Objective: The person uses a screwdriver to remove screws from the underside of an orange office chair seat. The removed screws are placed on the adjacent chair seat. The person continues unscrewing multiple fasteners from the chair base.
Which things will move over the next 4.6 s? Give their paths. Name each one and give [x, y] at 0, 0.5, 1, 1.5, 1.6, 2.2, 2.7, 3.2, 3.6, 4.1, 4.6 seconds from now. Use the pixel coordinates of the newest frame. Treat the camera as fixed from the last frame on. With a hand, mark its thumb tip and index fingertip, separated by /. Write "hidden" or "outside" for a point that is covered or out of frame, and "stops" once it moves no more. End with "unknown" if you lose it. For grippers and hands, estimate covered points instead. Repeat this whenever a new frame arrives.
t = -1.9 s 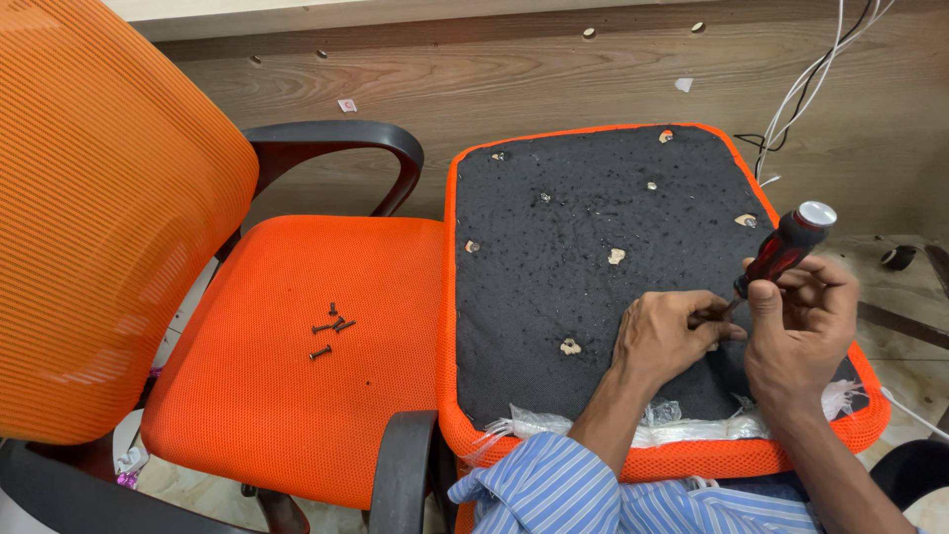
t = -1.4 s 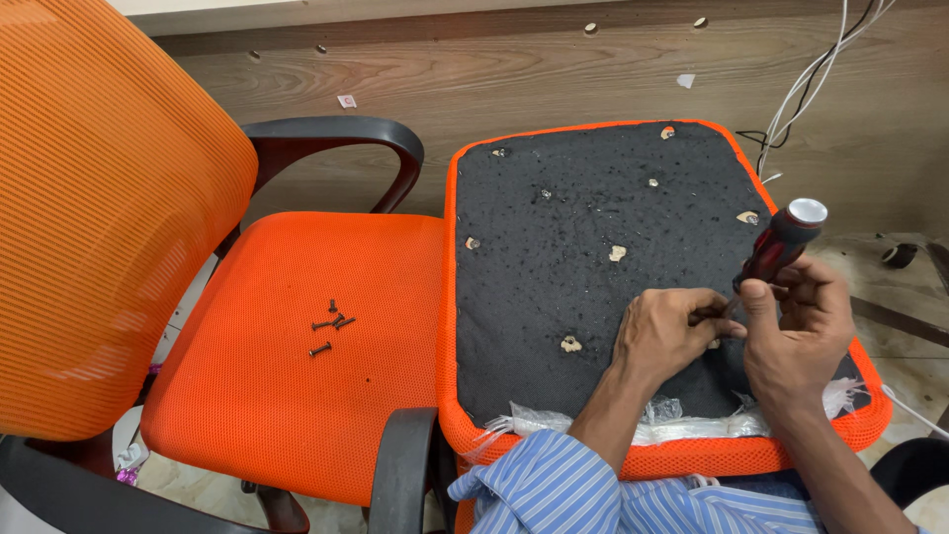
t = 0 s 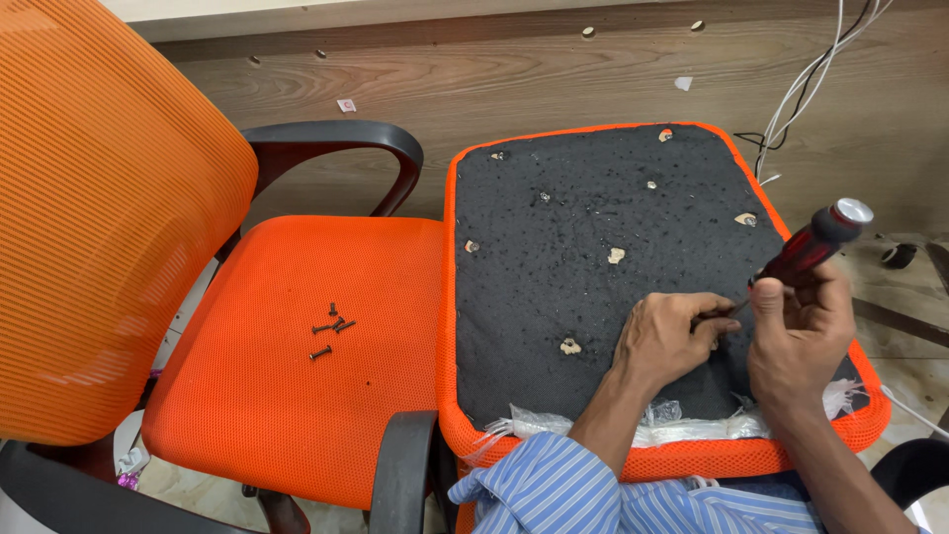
right hand: [762, 271]/[785, 256] [771, 279]/[779, 264] [802, 281]/[782, 257] [797, 279]/[773, 265] [772, 279]/[768, 272] [778, 279]/[782, 265] [758, 285]/[782, 276] [796, 277]/[783, 254] [776, 273]/[773, 263] [778, 273]/[788, 256] [763, 277]/[789, 261]

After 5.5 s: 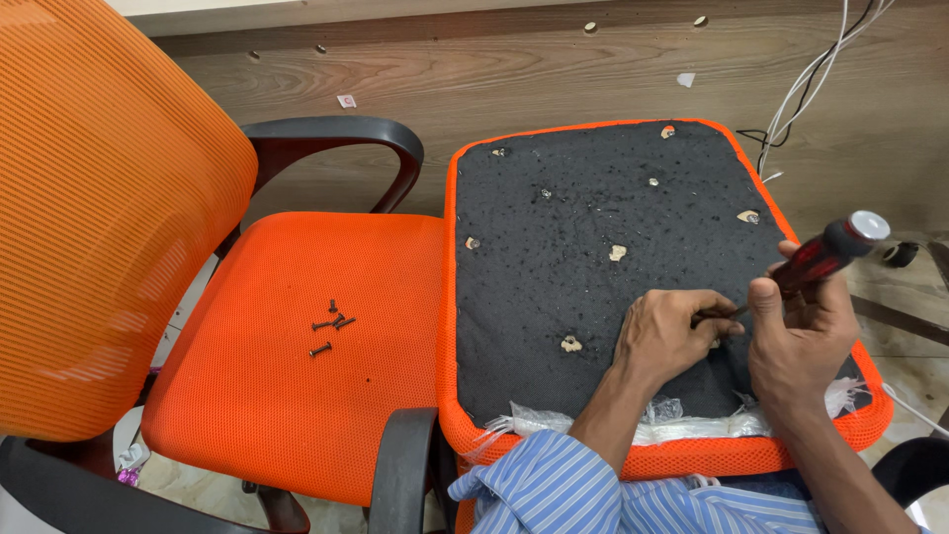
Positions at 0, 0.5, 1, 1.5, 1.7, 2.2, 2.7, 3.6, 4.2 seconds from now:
red and black screwdriver: [808, 264] [796, 256] [779, 252] [785, 255] [793, 253] [797, 256] [788, 253] [789, 258] [782, 260]
right hand: [755, 279]/[779, 258] [782, 278]/[779, 253] [767, 276]/[781, 263] [762, 282]/[789, 258] [785, 276]/[779, 260] [784, 276]/[785, 252] [773, 277]/[790, 256] [753, 280]/[774, 269] [750, 286]/[770, 272]

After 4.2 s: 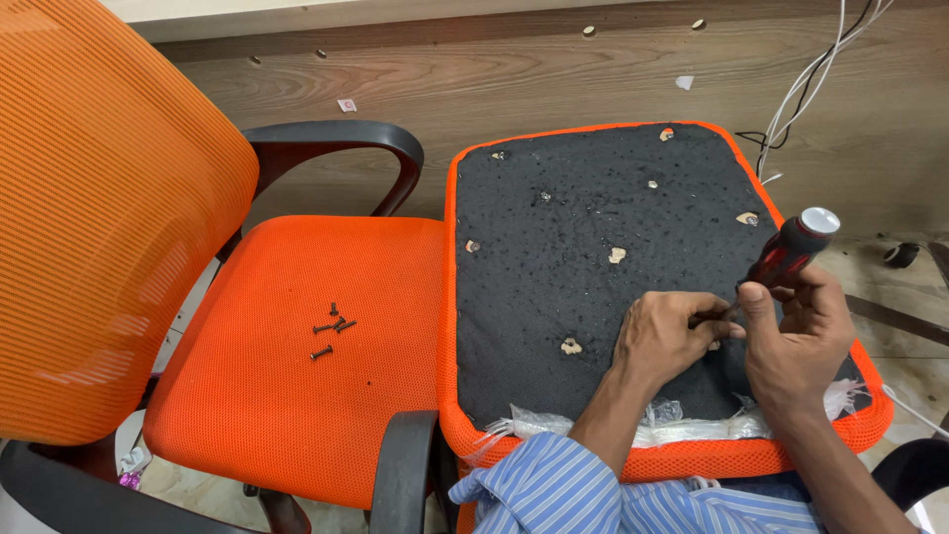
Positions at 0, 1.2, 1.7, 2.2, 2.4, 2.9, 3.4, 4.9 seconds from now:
red and black screwdriver: [780, 260] [793, 259] [800, 256] [784, 259] [787, 262] [808, 263] [811, 266] [794, 257]
left hand: [741, 332]/[725, 315] [741, 326]/[740, 308] [731, 330]/[736, 308] [730, 324]/[733, 305] [729, 325]/[738, 308] [743, 329]/[743, 308] [730, 326]/[740, 307] [740, 331]/[734, 314]
right hand: [748, 285]/[768, 271] [799, 283]/[796, 264] [783, 274]/[785, 257] [748, 282]/[772, 271] [795, 286]/[792, 267] [798, 289]/[807, 261] [772, 273]/[796, 268] [766, 279]/[783, 253]

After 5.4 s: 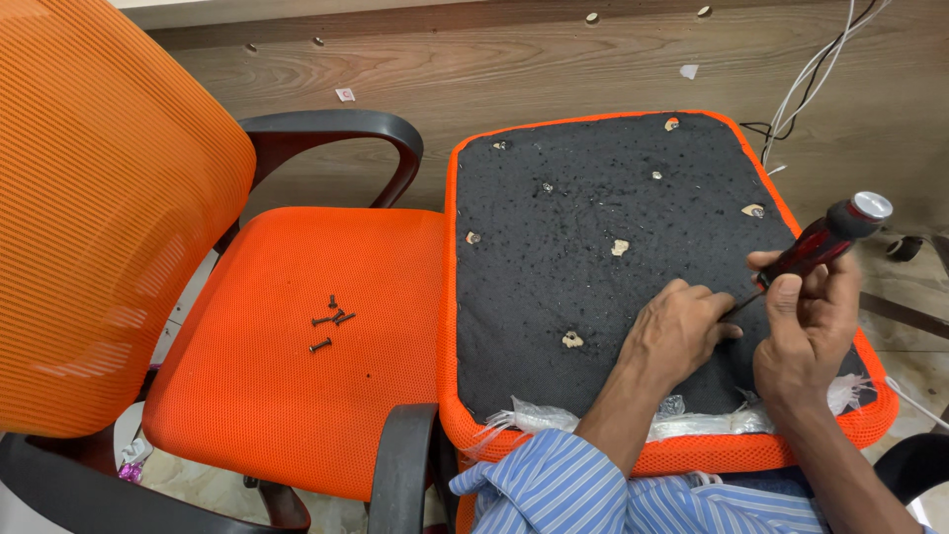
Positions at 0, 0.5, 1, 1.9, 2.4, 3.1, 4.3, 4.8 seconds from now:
red and black screwdriver: [808, 251] [809, 261] [812, 249] [838, 255] [837, 261] [806, 253] [820, 256] [829, 254]
right hand: [781, 271]/[806, 243] [748, 273]/[778, 256] [775, 273]/[804, 245] [776, 273]/[821, 252] [793, 271]/[826, 249] [761, 271]/[785, 251] [768, 273]/[798, 254] [778, 270]/[805, 251]

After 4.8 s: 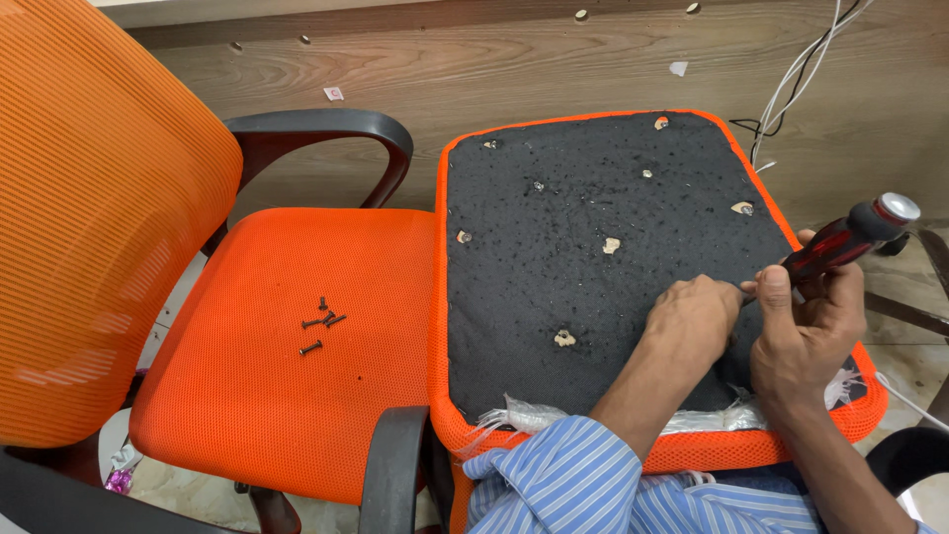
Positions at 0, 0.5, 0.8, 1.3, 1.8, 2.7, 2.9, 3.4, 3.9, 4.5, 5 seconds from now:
red and black screwdriver: [821, 251] [828, 254] [800, 251] [802, 246] [776, 239] [649, 259] [579, 259] [451, 289] [378, 328] [365, 341] [359, 339]
small black screw: hidden hidden hidden hidden hidden [536, 258] [490, 269] [382, 276] hidden hidden hidden
left hand: [720, 326]/[722, 317] [723, 329]/[711, 311] [724, 326]/[722, 309] [722, 323]/[719, 314] [723, 312]/[716, 303] [534, 263]/[535, 255] [488, 275]/[486, 265] [376, 283]/[374, 274] [314, 297]/[318, 288] [323, 293]/[323, 289] [329, 304]/[312, 279]
right hand: [771, 268]/[798, 248] [777, 270]/[827, 224] [743, 268]/[794, 242] [749, 278]/[825, 233] [756, 269]/[828, 217] [620, 274]/[663, 229] [595, 250]/[592, 235] [465, 307]/[475, 278] [390, 355]/[388, 326] [378, 371]/[378, 331] [369, 374]/[371, 325]

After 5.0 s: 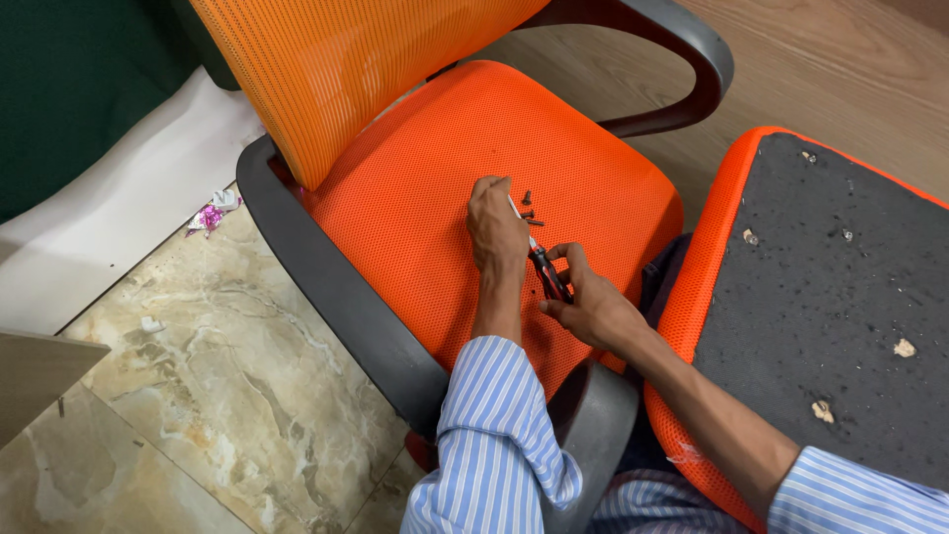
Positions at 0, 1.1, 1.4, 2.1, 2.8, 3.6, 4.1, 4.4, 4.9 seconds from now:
red and black screwdriver: [541, 264] [530, 266] [560, 243] [874, 177] outside outside outside outside outside
left hand: [507, 214]/[503, 181] [484, 214]/[480, 192] [501, 212]/[508, 193] [717, 183]/[712, 170] outside outside outside outside [887, 428]/[893, 355]
right hand: [538, 303]/[556, 256] [534, 299]/[543, 258] [567, 264]/[572, 243] [903, 190]/[920, 158] outside outside outside outside outside

